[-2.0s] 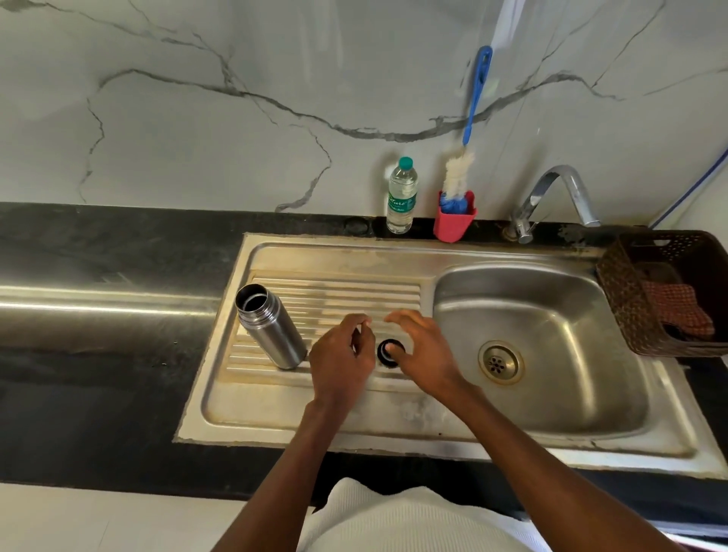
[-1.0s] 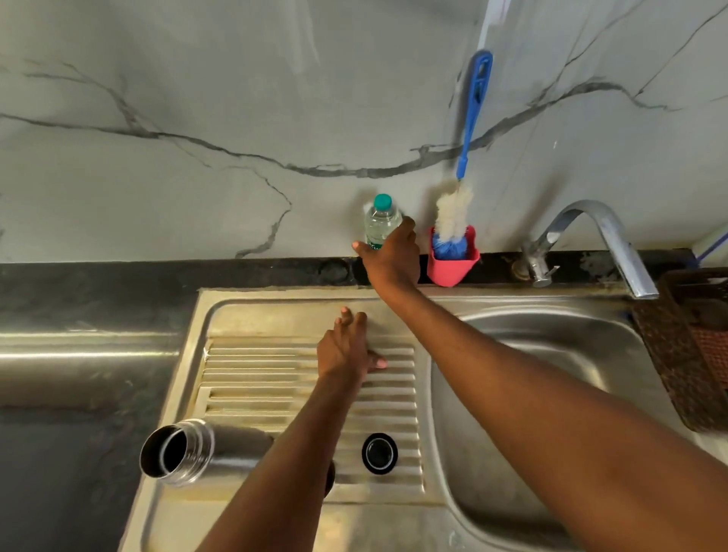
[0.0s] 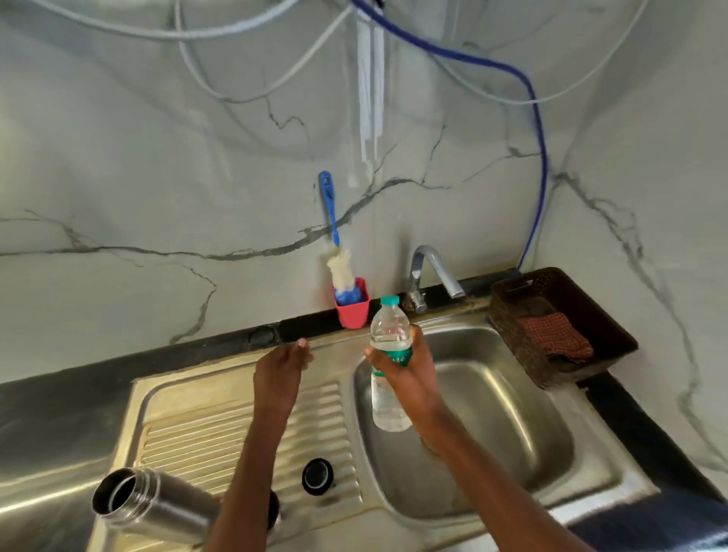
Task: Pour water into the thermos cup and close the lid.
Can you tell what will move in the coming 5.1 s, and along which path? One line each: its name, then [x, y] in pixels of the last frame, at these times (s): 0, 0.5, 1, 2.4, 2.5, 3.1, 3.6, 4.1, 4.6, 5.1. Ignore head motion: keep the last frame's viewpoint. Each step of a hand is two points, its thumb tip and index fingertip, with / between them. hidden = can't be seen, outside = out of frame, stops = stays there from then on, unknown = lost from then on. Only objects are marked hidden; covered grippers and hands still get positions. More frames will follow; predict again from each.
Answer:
clear plastic water bottle with green label: [390, 364] [449, 419] [475, 421] [399, 468] [392, 475] [362, 463] [323, 443] [405, 385] [488, 349] [480, 334]
small teal bottle cap: [389, 300] [414, 352] [441, 353] [361, 528] [358, 542] outside outside outside hidden hidden
stainless steel thermos: [162, 506] [162, 506] [162, 506] [162, 506] [162, 506] [162, 506] [164, 489] [304, 369] [404, 370] [396, 370]
left hand: [306, 337]/[314, 354] [413, 349]/[414, 332] [438, 353]/[444, 335] [348, 514]/[349, 518] [346, 526]/[347, 527] outside [197, 476]/[147, 477] [331, 373]/[295, 355] [432, 381]/[401, 357] [420, 382]/[392, 363]
right hand: [369, 356]/[386, 331] [413, 410]/[406, 388] [436, 408]/[429, 402] [374, 485]/[381, 445] [367, 493]/[374, 451] [331, 478]/[341, 438] [285, 452]/[307, 416] [371, 383]/[390, 349] [460, 370]/[468, 332] [454, 353]/[450, 312]

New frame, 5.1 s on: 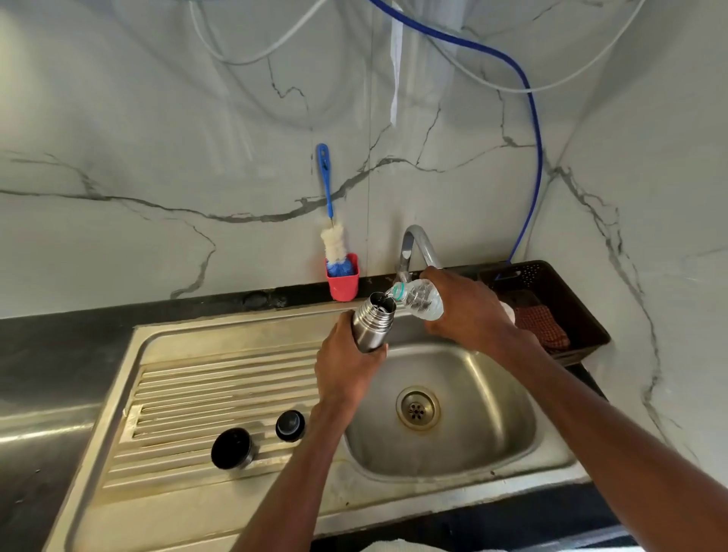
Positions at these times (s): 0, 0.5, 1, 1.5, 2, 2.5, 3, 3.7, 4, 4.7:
clear plastic water bottle with green label: [448, 305] [451, 294] [452, 293] [457, 289] [460, 286] [462, 287] [463, 286] [466, 282] stops
right hand: [423, 321]/[424, 283] [429, 310]/[424, 270] [432, 311]/[425, 268] [437, 313]/[427, 266] [441, 311]/[429, 266] [441, 313]/[430, 265] [444, 312]/[431, 265] [447, 309]/[435, 261] stops

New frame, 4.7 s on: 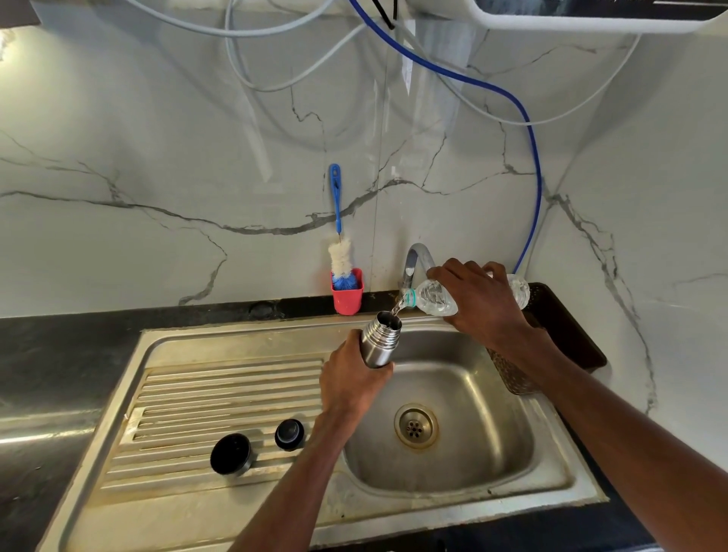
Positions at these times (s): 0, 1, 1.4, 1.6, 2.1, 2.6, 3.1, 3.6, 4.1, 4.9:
right hand: [447, 320]/[435, 276] [449, 322]/[435, 278] [451, 315]/[434, 274] [452, 315]/[434, 273] [447, 315]/[435, 273] [448, 315]/[436, 274] [452, 314]/[438, 275] [461, 316]/[440, 276] stops

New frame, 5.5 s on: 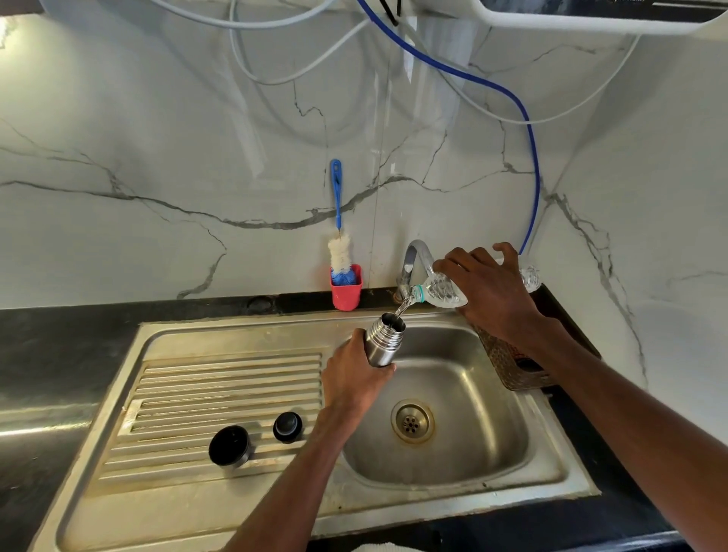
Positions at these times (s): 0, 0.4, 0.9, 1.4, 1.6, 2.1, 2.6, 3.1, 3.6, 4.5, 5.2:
clear plastic water bottle with green label: [475, 286] [475, 285] [475, 290] [474, 284] [474, 283] [473, 276] [476, 259] [467, 255] [440, 265] [388, 301] [227, 366]
stainless steel thermos: [381, 349] [381, 349] [384, 349] [383, 350] [382, 349] [381, 349] [380, 348] [380, 347] [378, 345] [335, 349] [148, 388]
left hand: [397, 366]/[373, 341] [396, 365]/[373, 341] [397, 365]/[375, 343] [396, 365]/[373, 344] [395, 364]/[372, 342] [396, 366]/[374, 343] [395, 366]/[372, 341] [394, 364]/[371, 341] [392, 361]/[369, 341] [358, 355]/[330, 338] [180, 384]/[140, 381]
right hand: [470, 310]/[443, 270] [467, 311]/[442, 269] [475, 312]/[441, 275] [476, 312]/[439, 275] [477, 311]/[438, 275] [481, 302]/[437, 268] [482, 293]/[440, 254] [470, 286]/[421, 255] [444, 289]/[402, 268] [386, 321]/[377, 270] [203, 361]/[235, 331]

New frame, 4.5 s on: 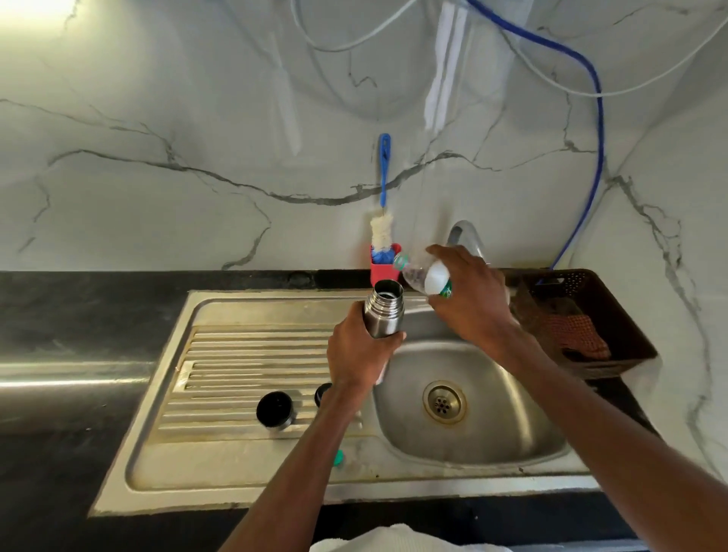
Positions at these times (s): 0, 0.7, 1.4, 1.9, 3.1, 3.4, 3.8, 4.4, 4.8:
clear plastic water bottle with green label: [439, 281] [279, 335] [280, 359] [352, 348] [401, 353] [408, 345] [415, 361] [396, 322] [384, 351]
small teal bottle cap: [339, 458] [339, 458] [339, 458] [339, 458] [358, 322] [364, 316] [374, 302] [348, 297] [353, 298]
stainless steel thermos: [381, 326] [210, 349] [214, 357] stops
left hand: [405, 333]/[377, 314] [235, 348]/[200, 342] [239, 357]/[201, 345] [313, 385]/[313, 385] [354, 322]/[349, 321] [357, 321]/[356, 311] [366, 310]/[370, 301] [345, 293]/[348, 295] [349, 303]/[348, 301]
right hand: [435, 301]/[430, 249] [259, 328]/[288, 301] [259, 356]/[288, 321] [331, 356]/[358, 316] [378, 368]/[394, 327] [381, 358]/[400, 319] [402, 324]/[387, 338] [423, 319]/[421, 316] [404, 348]/[393, 362]

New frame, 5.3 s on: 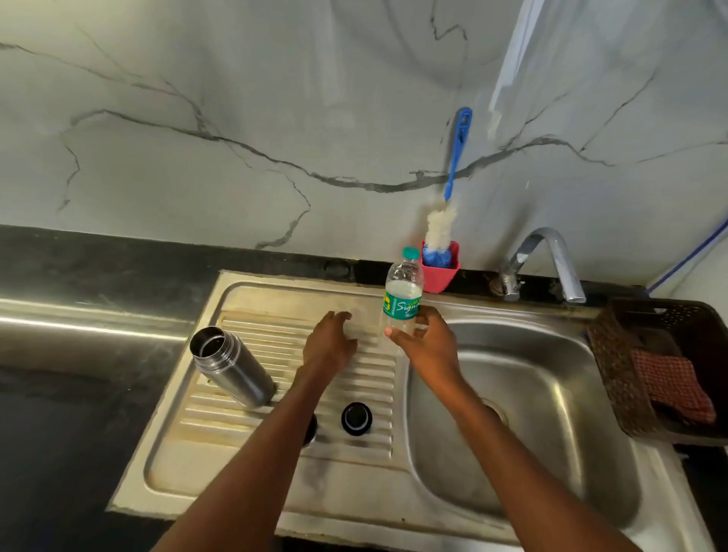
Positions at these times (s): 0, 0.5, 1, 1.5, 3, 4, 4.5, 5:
clear plastic water bottle with green label: [402, 304] [378, 250] stops
small teal bottle cap: [411, 254] [386, 217] [381, 213] stops
stainless steel thermos: [235, 369] [235, 369] [235, 369] [235, 369] [236, 363] [407, 346] [433, 366] [432, 369]
black thermos stopper lid: [356, 419] [356, 419] [356, 419] [356, 419] [374, 358] [465, 308] [465, 343] [467, 343]
left hand: [357, 341]/[348, 315] [356, 352]/[339, 306] [357, 353]/[340, 311] [359, 346]/[340, 321] [268, 381]/[228, 354] [434, 375]/[403, 347] [459, 399]/[433, 363] [456, 403]/[430, 367]
right hand: [385, 330]/[408, 313] [367, 272]/[388, 258] [370, 273]/[402, 262] [369, 366]/[368, 357] [358, 364]/[376, 337] [464, 334]/[468, 282] [470, 367]/[459, 319] [461, 360]/[462, 324]

